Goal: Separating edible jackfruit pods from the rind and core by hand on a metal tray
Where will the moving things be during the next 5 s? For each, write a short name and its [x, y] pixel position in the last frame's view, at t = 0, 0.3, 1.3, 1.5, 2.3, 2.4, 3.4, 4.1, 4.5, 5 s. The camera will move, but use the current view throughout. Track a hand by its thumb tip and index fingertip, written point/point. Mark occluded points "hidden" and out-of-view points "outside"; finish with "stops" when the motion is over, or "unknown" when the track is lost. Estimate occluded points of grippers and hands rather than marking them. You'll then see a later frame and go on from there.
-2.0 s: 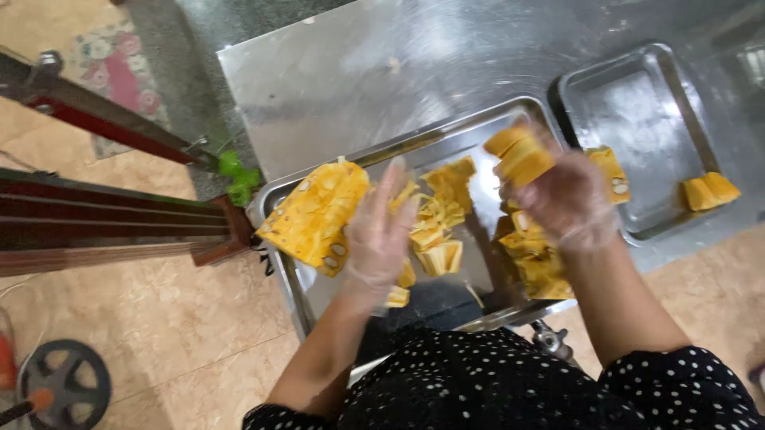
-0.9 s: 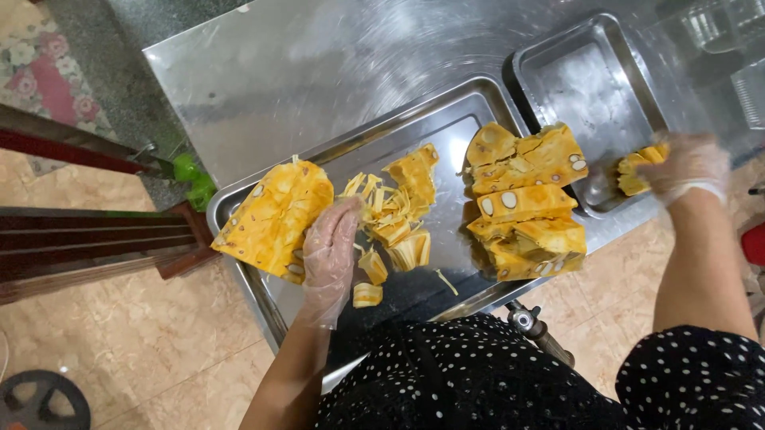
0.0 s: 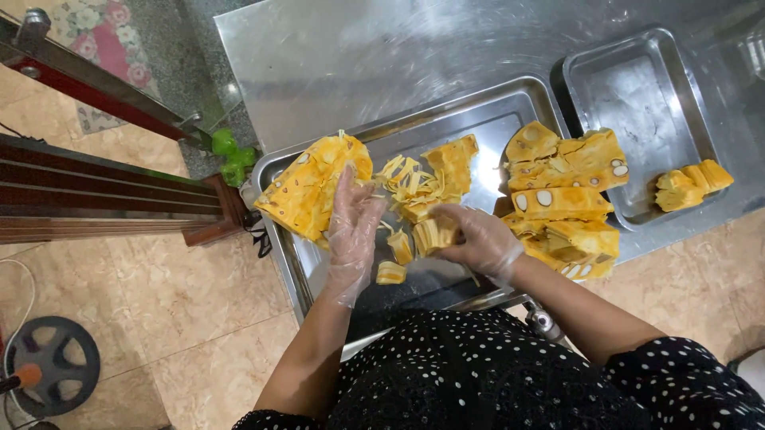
jackfruit chunk with pale fibres: [435, 235] [432, 205] [394, 186] [402, 186] [409, 175] [409, 172] [412, 185] [418, 190] [429, 195] [417, 161]
left hand: [383, 202]/[349, 168] [412, 207]/[384, 172] [384, 190]/[376, 153] [382, 182]/[380, 151] [384, 168]/[400, 152] [386, 166]/[405, 150] [384, 165]/[415, 163] [399, 172]/[413, 151] [415, 178]/[420, 157] [421, 167]/[396, 135]
right hand: [434, 257]/[432, 209] [446, 222]/[448, 181] [422, 185]/[421, 177] [432, 173]/[432, 164] [456, 168]/[463, 163] [464, 165]/[476, 162] [472, 161]/[478, 160] [442, 193]/[439, 178] [459, 174]/[451, 177] [424, 167]/[430, 136]

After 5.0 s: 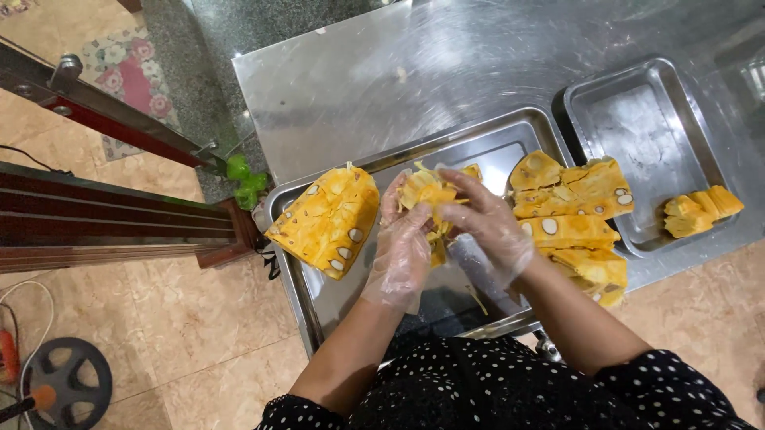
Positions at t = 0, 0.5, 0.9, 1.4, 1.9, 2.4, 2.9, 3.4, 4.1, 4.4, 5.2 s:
jackfruit chunk with pale fibres: [427, 198] [426, 205] [418, 208] [400, 194] [413, 195] [418, 197] [418, 197] [422, 202] [427, 202] [427, 204] [417, 201]
left hand: [431, 204]/[406, 172] [430, 194]/[411, 183] [396, 189]/[409, 194] [371, 189]/[396, 189] [406, 193]/[401, 177] [421, 204]/[408, 177] [417, 202]/[409, 183] [420, 202]/[410, 185] [430, 205]/[416, 182] [426, 207]/[414, 182] [408, 209]/[401, 182]
right hand: [434, 207]/[439, 174] [434, 225]/[442, 191] [463, 212]/[453, 191] [443, 228]/[452, 201] [432, 202]/[434, 189] [434, 208]/[432, 195] [435, 206]/[433, 196] [441, 205]/[438, 198] [444, 208]/[441, 199] [446, 205]/[444, 196] [464, 179]/[464, 174]

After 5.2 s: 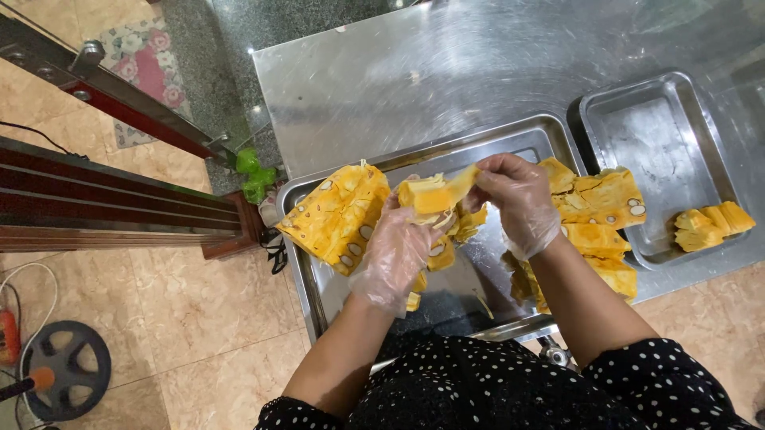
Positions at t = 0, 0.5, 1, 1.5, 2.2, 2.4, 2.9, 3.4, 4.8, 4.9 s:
jackfruit chunk with pale fibres: [427, 198] [427, 205] [417, 213] [413, 204] [427, 211] [428, 214] [428, 216] [430, 219] [440, 221] [440, 221]
fibrous jackfruit rind strip: [464, 182] [458, 197] [454, 203] hidden hidden hidden hidden hidden hidden hidden
left hand: [418, 206]/[412, 180] [399, 210]/[421, 190] [396, 204]/[419, 195] [391, 196]/[416, 192] [405, 201]/[429, 196] [403, 206]/[425, 203] [412, 199]/[422, 204] [419, 204]/[429, 199] [443, 222]/[449, 199] [440, 221]/[450, 199]
right hand: [475, 178]/[475, 174] [461, 177]/[461, 176] [461, 182]/[459, 178] [454, 207]/[456, 188] [457, 206]/[451, 203] [456, 210]/[447, 207] [447, 216]/[445, 205] [452, 214]/[451, 210] [449, 211]/[453, 200] [450, 210]/[452, 200]

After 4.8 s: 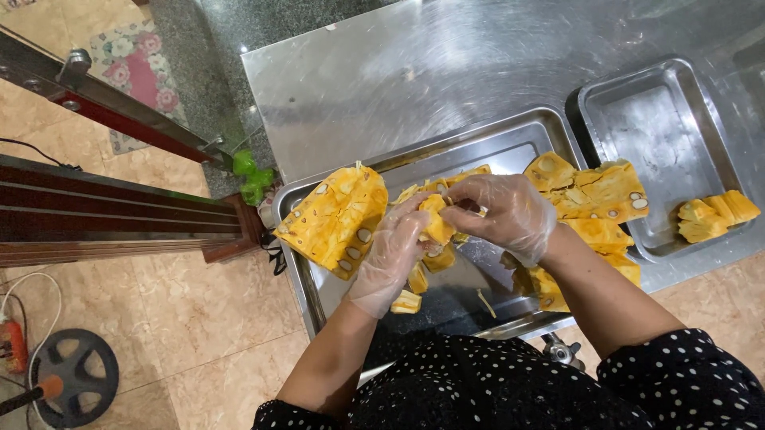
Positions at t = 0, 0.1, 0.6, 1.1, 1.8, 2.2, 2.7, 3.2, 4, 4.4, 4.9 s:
jackfruit chunk with pale fibres: [435, 219] [435, 219] [435, 217] [437, 215] [427, 212] [422, 232] [402, 216] [417, 227] [435, 239] [438, 238] [446, 227]
left hand: [437, 219]/[444, 195] [434, 219]/[444, 195] [431, 211]/[438, 188] [429, 214]/[436, 190] [405, 216]/[409, 196] [403, 212]/[422, 212] [385, 203]/[401, 204] [400, 203]/[415, 205] [428, 220]/[436, 207] [431, 219]/[438, 208] [455, 255]/[442, 185]
right hand: [444, 209]/[447, 197] [444, 208]/[446, 197] [444, 207]/[446, 199] [457, 201]/[444, 191] [464, 193]/[468, 185] [463, 185]/[460, 173] [446, 220]/[445, 204] [448, 205]/[450, 200] [446, 218]/[439, 214] [450, 217]/[443, 212] [462, 183]/[460, 176]

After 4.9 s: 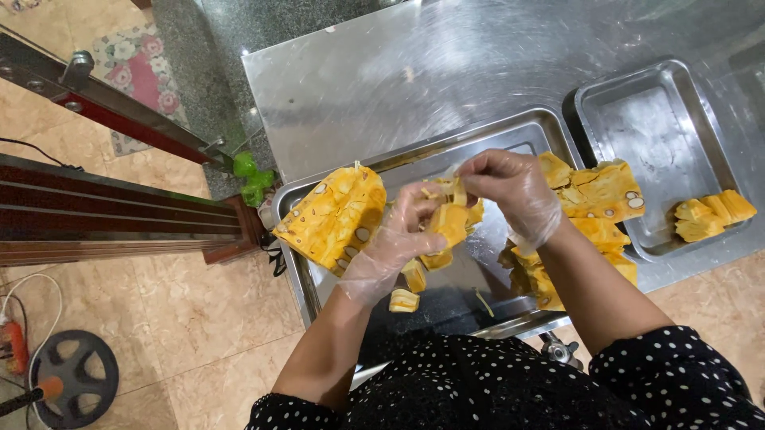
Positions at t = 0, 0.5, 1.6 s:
jackfruit chunk with pale fibres: [446, 227] [455, 240] [448, 253]
left hand: [455, 255]/[442, 185] [448, 274]/[430, 165] [440, 261]/[428, 177]
right hand: [462, 184]/[460, 177] [461, 181]/[460, 171] [454, 200]/[456, 200]

